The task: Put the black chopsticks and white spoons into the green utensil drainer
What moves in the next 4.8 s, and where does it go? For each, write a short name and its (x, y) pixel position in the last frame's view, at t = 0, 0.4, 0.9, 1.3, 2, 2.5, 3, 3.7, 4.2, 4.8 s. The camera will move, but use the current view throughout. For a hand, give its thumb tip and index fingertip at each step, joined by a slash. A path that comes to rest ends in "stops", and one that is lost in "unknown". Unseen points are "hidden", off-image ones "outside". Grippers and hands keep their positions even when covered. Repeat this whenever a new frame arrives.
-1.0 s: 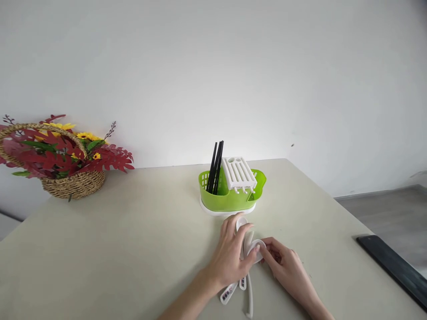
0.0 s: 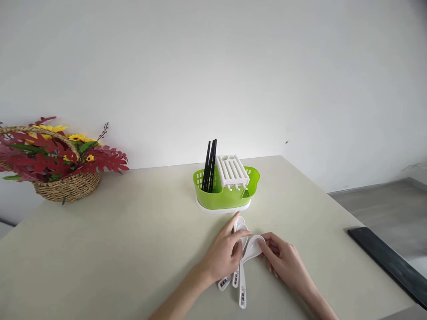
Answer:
white spoon: (246, 257) (253, 258) (266, 260) (275, 265) (282, 275) (283, 265) (286, 272) (210, 155) (200, 170) (200, 176)
white spoon: (242, 268) (242, 268) (238, 269) (237, 270) (269, 260) stops
left hand: (240, 244)/(256, 233) (239, 244)/(253, 233) (239, 247)/(254, 236) (241, 244)/(252, 235) (308, 302)/(291, 256) (283, 291)/(286, 262) (288, 282)/(288, 269) (216, 158)/(190, 142) (207, 169)/(190, 162) (206, 175)/(196, 166)
right hand: (258, 239)/(256, 247) (268, 241)/(267, 248) (282, 242)/(279, 247) (292, 247)/(289, 254) (283, 260)/(281, 275) (292, 260)/(293, 279) (302, 259)/(298, 285) (292, 259)/(285, 278) (291, 260)/(285, 280) (283, 261)/(281, 280)

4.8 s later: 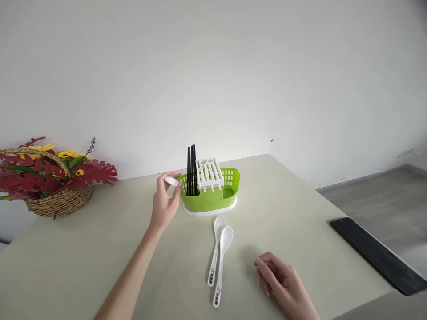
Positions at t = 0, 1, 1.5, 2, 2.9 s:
white spoon: (222, 264) (222, 264) (222, 264) (222, 264) (220, 279)
left hand: (183, 183)/(175, 174) (177, 170)/(179, 172) (176, 170)/(178, 171) (172, 176)/(169, 172) (250, 269)/(248, 239)

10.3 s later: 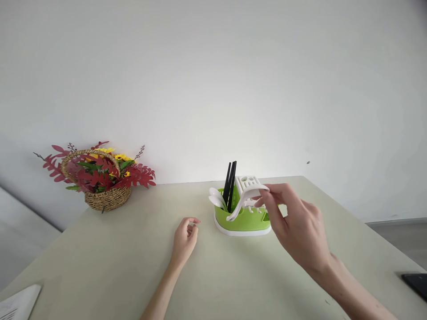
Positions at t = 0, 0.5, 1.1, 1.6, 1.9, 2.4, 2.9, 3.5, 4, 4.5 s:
green utensil drainer: (244, 216) (244, 216) (244, 216) (244, 216) (240, 216) (260, 205) (285, 199) (291, 198) stops
white spoon: (243, 198) (233, 202) (230, 211) (281, 192) stops
left hand: (196, 229)/(198, 225) (196, 228)/(200, 226) (198, 229)/(202, 228) (197, 231)/(203, 230) (198, 230)/(203, 230) (199, 231)/(204, 231) (199, 234)/(205, 234) (203, 240)/(207, 244) (214, 259)/(216, 265) (214, 256)/(220, 261)
right hand: (262, 194)/(261, 198) (241, 198)/(237, 200) (235, 208)/(232, 211) (232, 215)/(231, 208) (235, 212)/(236, 186) (259, 202)/(261, 176) (290, 192)/(289, 172) (277, 246)/(263, 244) (244, 252)/(242, 261) (243, 251)/(240, 261)

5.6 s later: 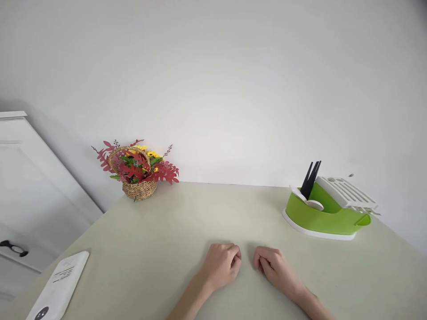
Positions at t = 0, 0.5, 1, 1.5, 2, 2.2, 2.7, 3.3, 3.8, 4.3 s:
green utensil drainer: (327, 214) (327, 214) (327, 214) (327, 214) (327, 214) (327, 214) (327, 214) (325, 213) (323, 213) (315, 210)
right hand: (264, 262)/(259, 271) (265, 262)/(260, 270) (265, 262)/(260, 271) (268, 258)/(263, 267) (301, 239)/(295, 242) (328, 237)/(322, 235) (342, 234)/(379, 225) (328, 231)/(356, 218) (327, 231)/(352, 217) (322, 230)/(340, 215)

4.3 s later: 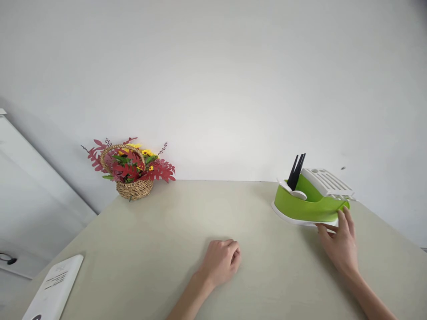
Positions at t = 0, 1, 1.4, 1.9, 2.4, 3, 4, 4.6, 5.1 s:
green utensil drainer: (310, 203) (291, 204) (270, 211) (253, 219) stops
bunch of black chopsticks: (296, 172) (296, 172) (296, 172) (296, 172) (296, 172) (238, 191) (233, 129) (165, 243) (163, 249)
left hand: (233, 254)/(237, 261) (234, 252)/(238, 259) (234, 253)/(238, 260) (234, 255)/(238, 261) (245, 270)/(248, 278) (246, 165)/(235, 161) (196, 24)/(204, 95) (176, 193)/(179, 202) (180, 207)/(180, 209)
right hand: (317, 222)/(333, 207) (297, 226)/(304, 217) (285, 235)/(284, 223) (276, 241)/(270, 234) (278, 239)/(272, 235) (279, 239)/(271, 233) stops

